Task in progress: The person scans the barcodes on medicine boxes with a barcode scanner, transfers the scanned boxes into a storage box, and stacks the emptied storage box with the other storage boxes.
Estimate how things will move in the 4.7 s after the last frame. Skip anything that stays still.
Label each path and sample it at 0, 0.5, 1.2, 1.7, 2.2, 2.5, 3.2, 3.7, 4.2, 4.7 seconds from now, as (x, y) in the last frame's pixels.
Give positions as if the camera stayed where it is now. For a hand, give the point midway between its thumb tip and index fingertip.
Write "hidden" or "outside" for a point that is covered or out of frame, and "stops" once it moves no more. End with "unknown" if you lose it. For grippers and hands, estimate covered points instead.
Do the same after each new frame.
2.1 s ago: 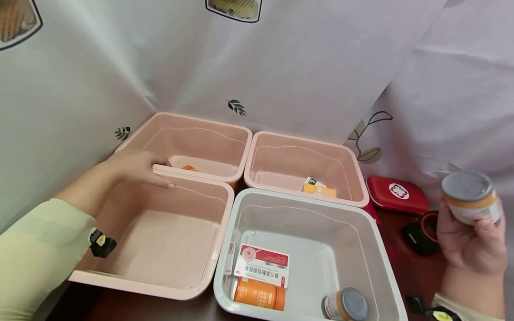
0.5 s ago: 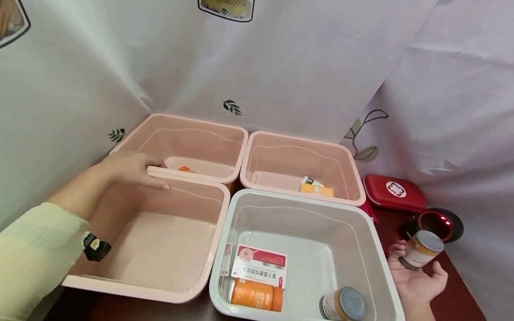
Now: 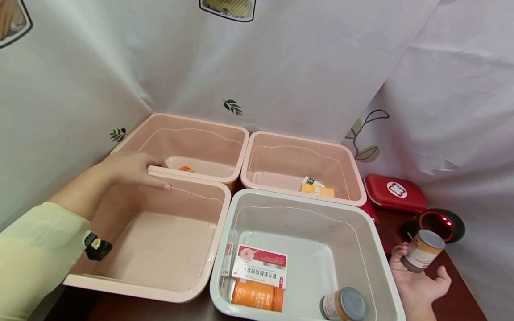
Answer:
white and yellow bottle with gray cap: (422, 251) (412, 245) (398, 238) (406, 237) (423, 240) (428, 242) (427, 249) (425, 249) (428, 249) (432, 249)

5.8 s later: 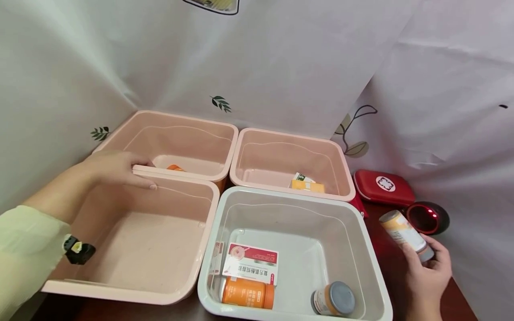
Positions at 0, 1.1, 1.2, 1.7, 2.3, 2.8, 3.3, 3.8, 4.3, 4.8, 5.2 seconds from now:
white and yellow bottle with gray cap: (406, 235) (419, 247) (420, 248) (413, 246) (412, 246) (401, 239) (399, 236) (394, 229) (398, 223) (409, 225) (412, 227)

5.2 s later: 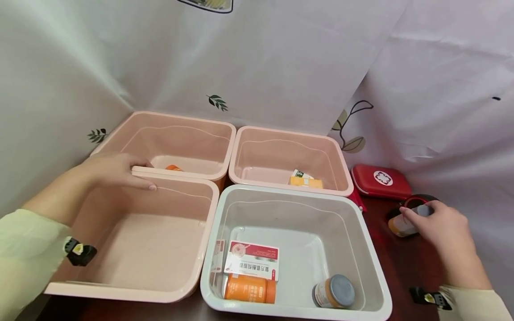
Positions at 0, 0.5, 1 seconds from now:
white and yellow bottle with gray cap: (410, 221) (411, 221) (412, 167)
right hand: (419, 210) (424, 209) (425, 162)

